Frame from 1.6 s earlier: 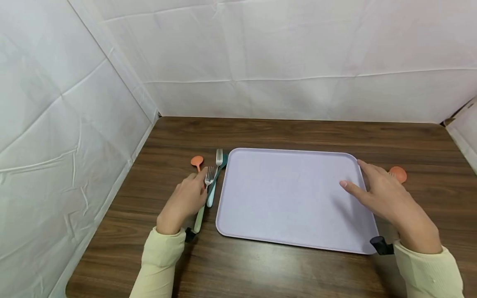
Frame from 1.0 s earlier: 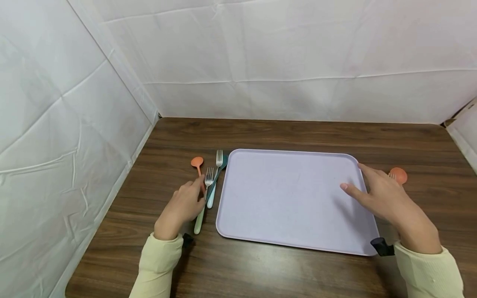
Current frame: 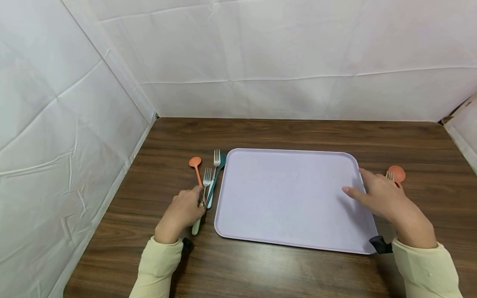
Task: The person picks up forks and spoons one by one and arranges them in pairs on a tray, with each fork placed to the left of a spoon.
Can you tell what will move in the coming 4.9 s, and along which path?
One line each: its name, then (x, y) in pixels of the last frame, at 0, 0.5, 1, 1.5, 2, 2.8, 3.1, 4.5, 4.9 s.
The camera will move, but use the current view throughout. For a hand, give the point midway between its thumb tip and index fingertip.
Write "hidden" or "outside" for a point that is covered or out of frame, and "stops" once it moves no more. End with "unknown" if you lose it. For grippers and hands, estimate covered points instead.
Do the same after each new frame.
fork with light green handle: (202, 200) (200, 199) (201, 195) (203, 192) (209, 190) (217, 187) (221, 187) (228, 189) (229, 189)
left hand: (206, 195) (205, 195) (206, 191) (208, 191) (213, 189) (221, 183) (225, 185) (231, 188) (232, 193)
right hand: (348, 176) (349, 184) (358, 187) (362, 188) stops

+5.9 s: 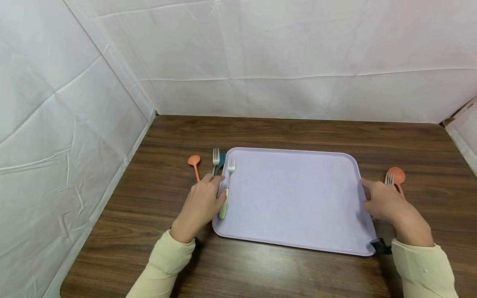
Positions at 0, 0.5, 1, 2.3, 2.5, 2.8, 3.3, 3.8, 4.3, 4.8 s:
dark teal spoon: (215, 175) (215, 175) (215, 175) (213, 179) (213, 179) (214, 178) (215, 179) (217, 180) (221, 180) (224, 182)
left hand: (227, 183) (222, 178) (220, 177) (212, 185) (212, 185) (213, 183) (216, 182) (220, 179) (224, 180) (227, 181)

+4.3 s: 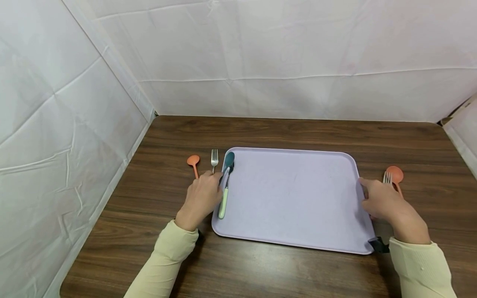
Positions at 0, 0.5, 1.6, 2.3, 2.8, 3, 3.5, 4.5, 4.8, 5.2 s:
dark teal spoon: (219, 180) (222, 181) (228, 184) (235, 186) stops
left hand: (223, 180) (226, 180) (235, 183) (237, 187) (240, 184) (240, 186) (240, 192) (239, 186) (234, 185) (229, 182)

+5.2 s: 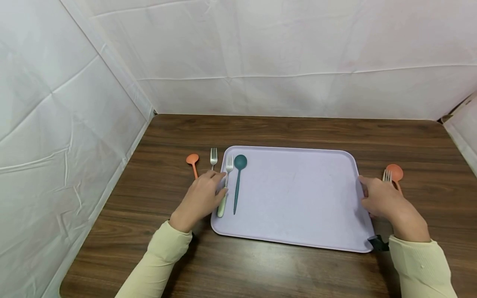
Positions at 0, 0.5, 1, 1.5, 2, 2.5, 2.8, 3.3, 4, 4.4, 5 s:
fork with light blue handle: (211, 176) (211, 176) (211, 177) (210, 177) (211, 177) (213, 176) (217, 176) (224, 176) (235, 178) (240, 181) (244, 182)
left hand: (229, 181) (221, 178) (216, 182) (215, 184) (214, 183) (217, 182) (220, 181) (226, 182) (236, 183) (241, 184) (245, 185)

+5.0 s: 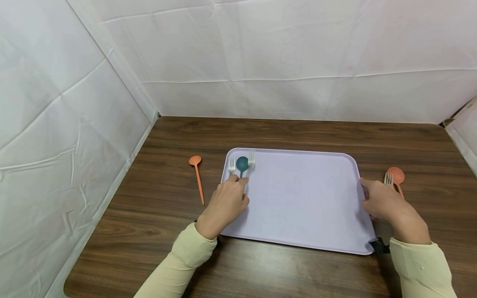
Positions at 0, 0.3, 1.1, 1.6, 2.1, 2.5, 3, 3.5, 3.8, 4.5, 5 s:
fork with light blue handle: (246, 183) (250, 182) (261, 184) (267, 188) (272, 190) (273, 193) (273, 193) (275, 193) stops
left hand: (247, 186) (249, 187) (260, 189) (266, 195) (271, 198) (271, 202) (271, 201) (276, 211) (279, 210) (270, 197) (257, 188)

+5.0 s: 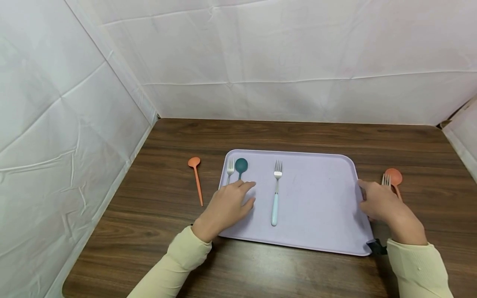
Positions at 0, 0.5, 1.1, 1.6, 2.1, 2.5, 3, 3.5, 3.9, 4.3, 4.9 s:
left hand: (256, 189) (248, 186) (238, 182) (233, 179) (224, 177) (220, 177) (212, 179) (206, 184) (205, 184) (205, 182) (202, 180)

